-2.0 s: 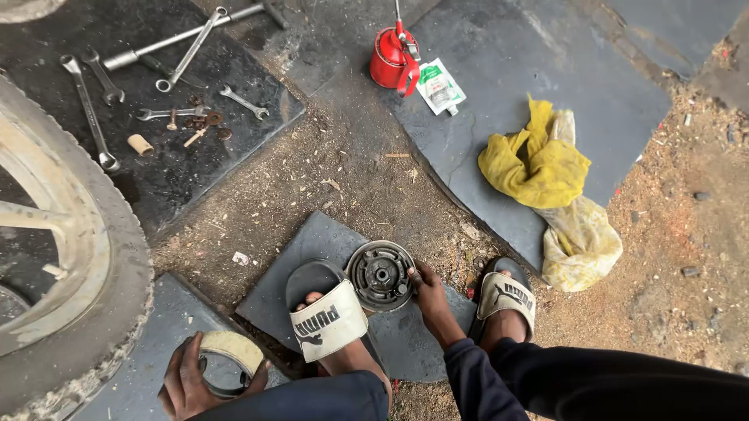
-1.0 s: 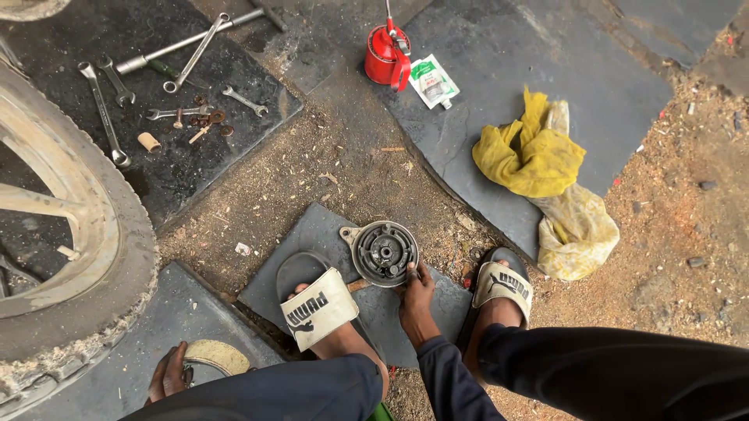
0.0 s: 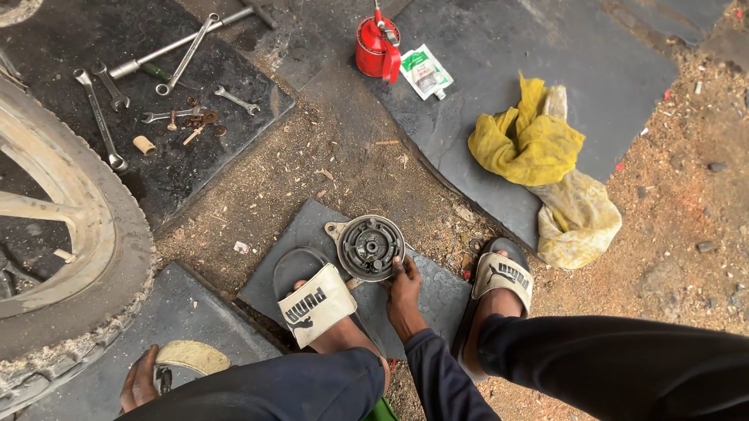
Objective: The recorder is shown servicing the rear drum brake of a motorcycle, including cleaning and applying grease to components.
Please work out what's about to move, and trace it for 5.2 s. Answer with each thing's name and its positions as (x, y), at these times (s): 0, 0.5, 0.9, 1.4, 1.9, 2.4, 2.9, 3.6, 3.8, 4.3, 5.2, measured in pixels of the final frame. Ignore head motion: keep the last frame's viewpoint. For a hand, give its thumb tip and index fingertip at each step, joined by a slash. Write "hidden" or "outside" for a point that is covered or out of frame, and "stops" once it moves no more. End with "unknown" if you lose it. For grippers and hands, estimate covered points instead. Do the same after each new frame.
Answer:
pair of brake shoes with springs: (191, 367) (206, 328) (212, 281) (267, 187) (372, 206) (374, 209) (371, 208) (361, 230) (361, 231) (356, 236) (366, 241)
left hand: (180, 378)/(153, 351) (247, 344)/(171, 290) (257, 305)/(182, 238) (292, 231)/(264, 128) (376, 240)/(382, 171) (361, 192)/(343, 174) (343, 190)/(351, 191) (325, 208)/(346, 213) (329, 209)/(345, 218) (333, 212)/(338, 225) (350, 213)/(347, 228)
right hand: (397, 260)/(397, 252) (398, 259)/(397, 252) (394, 257)/(396, 251) (391, 264)/(401, 266) (394, 188)/(363, 191) (406, 190)/(373, 185) (407, 186)/(372, 184) (388, 213)/(375, 221) (387, 208)/(376, 219) (361, 220)/(367, 220) (366, 223)/(366, 226)

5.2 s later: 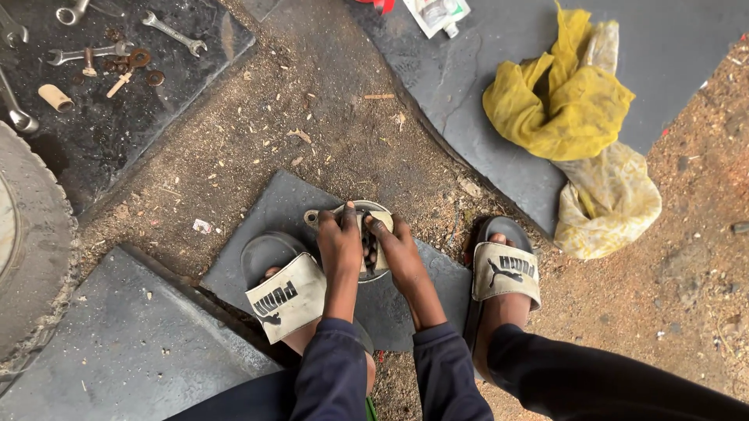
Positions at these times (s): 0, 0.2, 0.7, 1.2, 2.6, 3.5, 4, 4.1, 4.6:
round metal brake backing plate: (364, 239) (364, 239) (364, 235) (367, 238) (376, 235) (382, 234) (382, 236) (382, 237) (373, 237)
pair of brake shoes with springs: (369, 240) (369, 238) (368, 228) (372, 231) (380, 228) (385, 226) (388, 232) (389, 234) (375, 233)
left hand: (350, 203)/(346, 220) (351, 202)/(350, 218) (346, 208)/(346, 225) (353, 206)/(353, 222) (366, 193)/(355, 207) (380, 189)/(360, 200) (397, 192)/(381, 204) (392, 193)/(382, 206) (371, 191)/(370, 209)
right hand: (370, 219)/(369, 219) (369, 221)/(367, 218) (366, 230)/(377, 203) (373, 234)/(378, 218) (378, 225)/(398, 203) (386, 216)/(407, 198) (399, 214)/(407, 227) (403, 216)/(402, 226) (387, 208)/(399, 214)

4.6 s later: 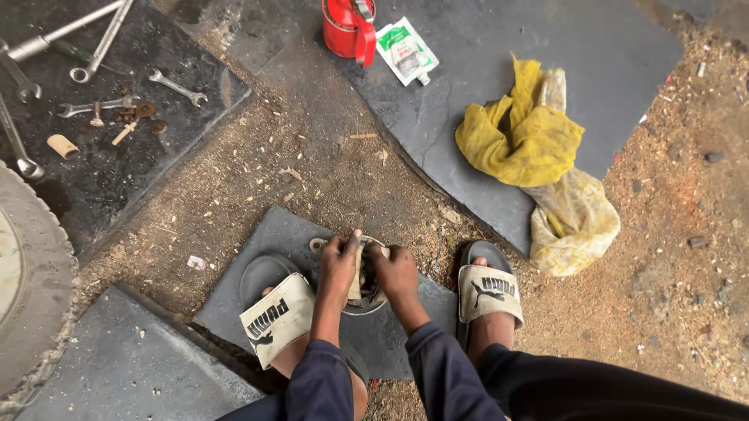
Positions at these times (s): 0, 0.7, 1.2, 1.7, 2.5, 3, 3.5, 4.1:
pair of brake shoes with springs: (365, 272) (365, 271) (364, 268) (360, 273) (354, 278) (349, 274) (350, 278) (349, 282)
left hand: (358, 231)/(359, 248) (359, 229)/(353, 245) (361, 227)/(356, 245) (364, 236)/(351, 242) (363, 255)/(335, 250) (350, 267)/(331, 243) (357, 267)/(337, 256) (344, 282)/(334, 249)
right hand: (375, 246)/(387, 251) (374, 244)/(387, 245) (376, 234)/(374, 253) (386, 228)/(386, 236) (383, 235)/(390, 234) (386, 235)/(388, 241) (385, 237)/(388, 239) (384, 241)/(388, 243)

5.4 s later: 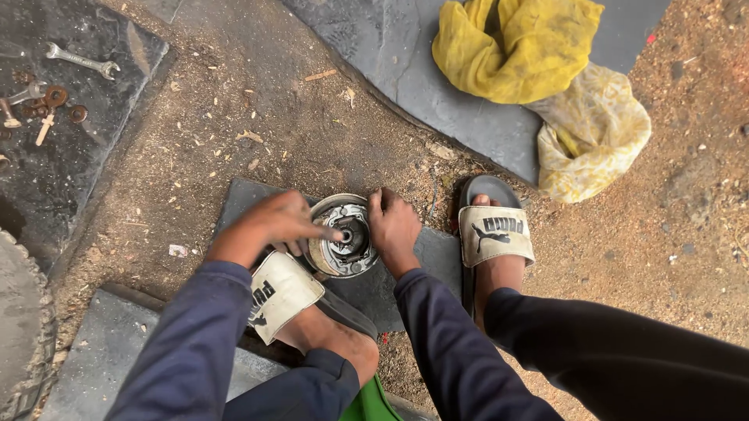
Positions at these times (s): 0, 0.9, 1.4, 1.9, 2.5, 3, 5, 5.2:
round metal brake backing plate: (345, 235) (350, 238) (355, 236) (359, 238) (359, 237) (359, 239) outside outside
pair of brake shoes with springs: (344, 240) (353, 239) (357, 239) (362, 240) (365, 240) (362, 244) outside outside
left hand: (337, 241)/(306, 232) (336, 229)/(331, 217) (340, 196)/(340, 199) (345, 210)/(338, 211) (349, 202)/(338, 210) (338, 203)/(332, 211) unknown
right hand: (376, 191)/(379, 196) (379, 191)/(384, 198) (384, 189)/(387, 193) (389, 192)/(388, 196) (389, 192)/(390, 198) (389, 199)/(395, 189) outside unknown

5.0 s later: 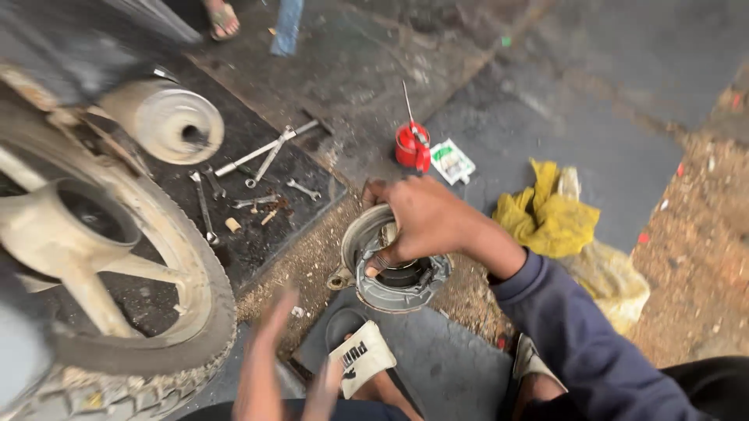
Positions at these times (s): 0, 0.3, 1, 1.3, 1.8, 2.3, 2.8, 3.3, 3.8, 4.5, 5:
round metal brake backing plate: (392, 254) (410, 297) (376, 268) (372, 267) (375, 272) (381, 266) (423, 270) (410, 272) (417, 271) (290, 334) (382, 246)
pair of brake shoes with springs: (401, 271) (403, 315) (361, 286) (352, 284) (356, 291) (379, 282) (441, 278) (428, 276) (434, 275) (305, 341) (384, 242)
left hand: (327, 315)/(287, 261) (328, 264)/(351, 275) (339, 310)/(345, 300) (349, 310)/(353, 289) (332, 303)/(342, 278) (315, 311)/(351, 297) (335, 310)/(378, 284) (334, 303)/(372, 285) (337, 304)/(369, 279) (214, 366)/(214, 349) (312, 262)/(358, 248)
right hand: (374, 272)/(377, 216) (348, 300)/(338, 220) (429, 218)/(398, 230) (439, 205)/(396, 208) (448, 225)/(417, 212) (488, 183)/(442, 206) (500, 208)/(457, 224) (489, 209)/(445, 232) (499, 222)/(468, 233) (405, 285)/(388, 305) (423, 233)/(400, 251)

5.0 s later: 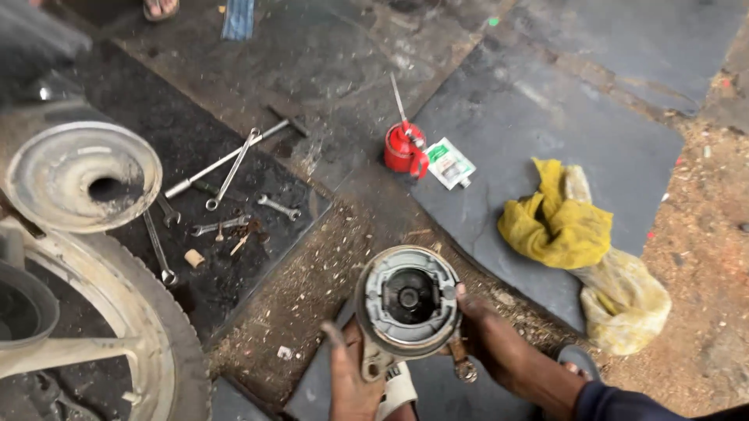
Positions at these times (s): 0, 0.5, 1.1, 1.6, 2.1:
round metal brake backing plate: (408, 301) (379, 306) (371, 332) (304, 289) (247, 233)
pair of brake shoes with springs: (411, 296) (384, 310) (377, 337) (317, 289) (263, 233)
red oil can: (405, 149) (405, 149) (405, 149) (400, 143) (415, 292)
left hand: (326, 321)/(377, 299) (339, 319)/(348, 303) (313, 342)/(337, 316) (266, 302)/(275, 288) (220, 237)/(231, 227)
right hand: (458, 288)/(430, 307) (433, 286)/(413, 307) (408, 287)/(407, 314) (424, 151)/(430, 142) (503, 262)/(486, 262)

